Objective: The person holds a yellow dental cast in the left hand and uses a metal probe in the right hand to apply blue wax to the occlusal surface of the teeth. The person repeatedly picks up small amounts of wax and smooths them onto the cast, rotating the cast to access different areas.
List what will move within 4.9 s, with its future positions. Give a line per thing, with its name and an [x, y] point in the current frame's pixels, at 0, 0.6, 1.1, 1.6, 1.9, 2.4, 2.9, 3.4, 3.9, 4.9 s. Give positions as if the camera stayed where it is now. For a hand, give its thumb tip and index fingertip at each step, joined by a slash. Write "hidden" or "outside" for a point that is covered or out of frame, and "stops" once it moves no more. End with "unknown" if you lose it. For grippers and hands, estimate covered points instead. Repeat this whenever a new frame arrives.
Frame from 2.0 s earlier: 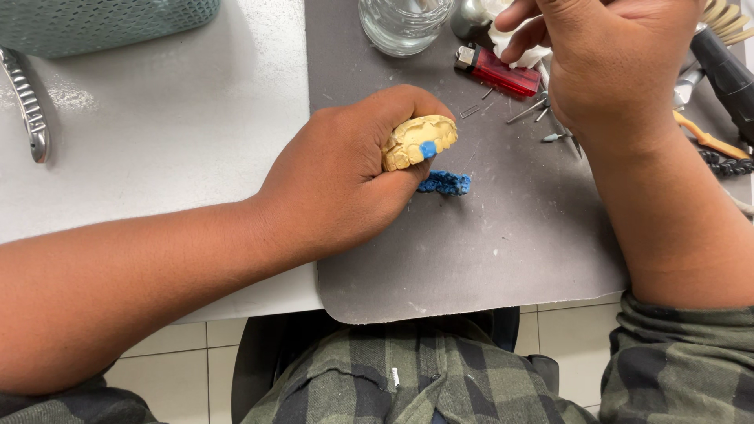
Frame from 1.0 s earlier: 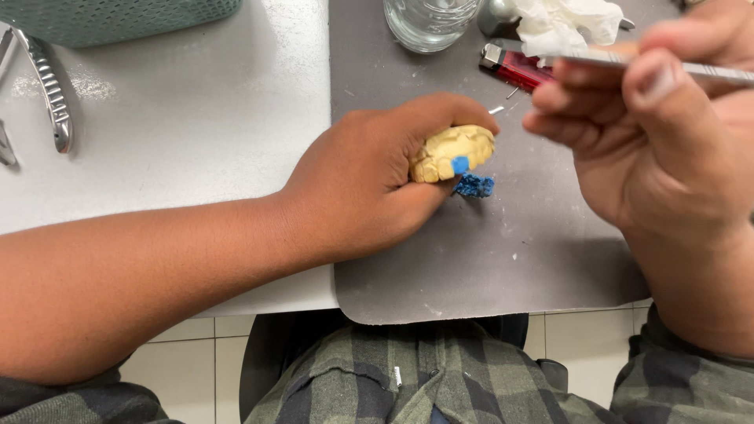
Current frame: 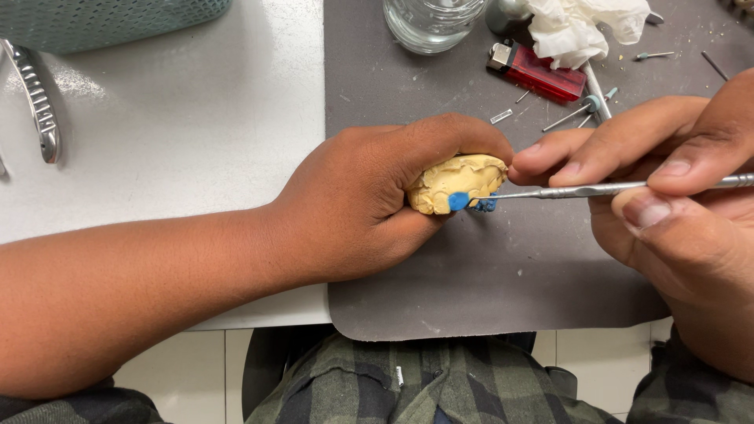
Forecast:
yellow dental cast: [457, 184] [457, 193] [457, 194] [459, 193] [459, 194] [460, 193] [461, 193] [459, 169] [441, 135] [445, 148]
metal dental probe: [654, 186] [653, 199] [657, 199] [658, 199] [658, 200] [657, 198] [658, 191] [683, 163] [617, 151] [605, 130]
left hand: [450, 206]/[506, 159] [448, 213]/[501, 163] [448, 215]/[501, 164] [446, 214]/[501, 162] [447, 214]/[501, 162] [453, 214]/[503, 162] [451, 214]/[503, 165] [449, 195]/[497, 142] [437, 164]/[472, 110] [435, 170]/[475, 119]
right hand: [640, 193]/[677, 169] [644, 203]/[680, 198] [646, 205]/[683, 203] [635, 205]/[669, 195] [644, 210]/[674, 201] [642, 207]/[675, 196] [648, 199]/[680, 190] [655, 145]/[689, 127] [555, 174]/[579, 170] [531, 157]/[551, 146]

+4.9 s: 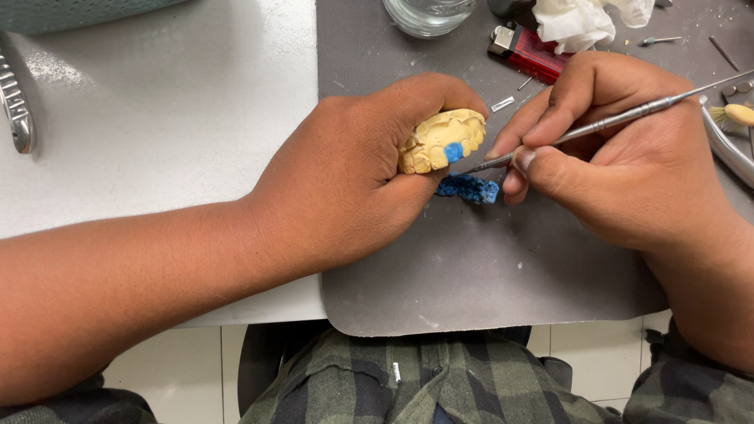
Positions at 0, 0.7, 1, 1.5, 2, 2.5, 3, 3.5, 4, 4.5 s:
yellow dental cast: [442, 140] [438, 133] [442, 141] [444, 145] [449, 141] [449, 152] [449, 153] [448, 154] [447, 154] [445, 161]
metal dental probe: [607, 122] [689, 61] [691, 66] [696, 76] [702, 89] [655, 156] [649, 155] [650, 146] [660, 101] [645, 130]
left hand: [431, 163]/[473, 109] [431, 163]/[471, 110] [435, 168]/[478, 118] [433, 172]/[479, 121] [444, 176]/[495, 107] [450, 187]/[500, 123] [449, 188]/[500, 125] [448, 190]/[501, 128] [454, 187]/[472, 163] [454, 191]/[457, 192]
right hand: [530, 149]/[551, 138] [680, 56]/[667, 59] outside/[632, 24] outside/[585, 4] [664, 102]/[699, 64] [634, 168]/[682, 139] [624, 165]/[666, 139] [623, 157]/[670, 128] [653, 115]/[666, 82] [629, 134]/[666, 97]

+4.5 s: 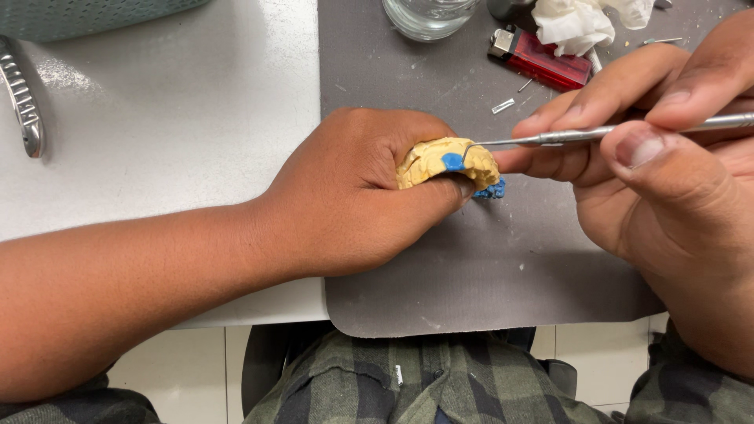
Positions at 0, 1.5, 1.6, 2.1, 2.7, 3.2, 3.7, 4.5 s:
yellow dental cast: [448, 161] [436, 146] [437, 147] [438, 139] [445, 152] [446, 144] [447, 144] [440, 149]
metal dental probe: [648, 128] [598, 108] [606, 108] hidden hidden hidden [679, 129] [660, 156]
left hand: [458, 191]/[460, 192] [450, 173]/[442, 163] [447, 175]/[442, 164] [445, 166]/[453, 144] [447, 183]/[468, 154] [458, 170]/[475, 138] [455, 171]/[483, 107] [456, 180]/[477, 108]
right hand: [632, 133]/[668, 95] [507, 157]/[526, 149] [515, 153]/[532, 146] outside/[638, 11] outside/[584, 2] outside/[612, 11] [641, 121]/[650, 108] [617, 150]/[632, 133]

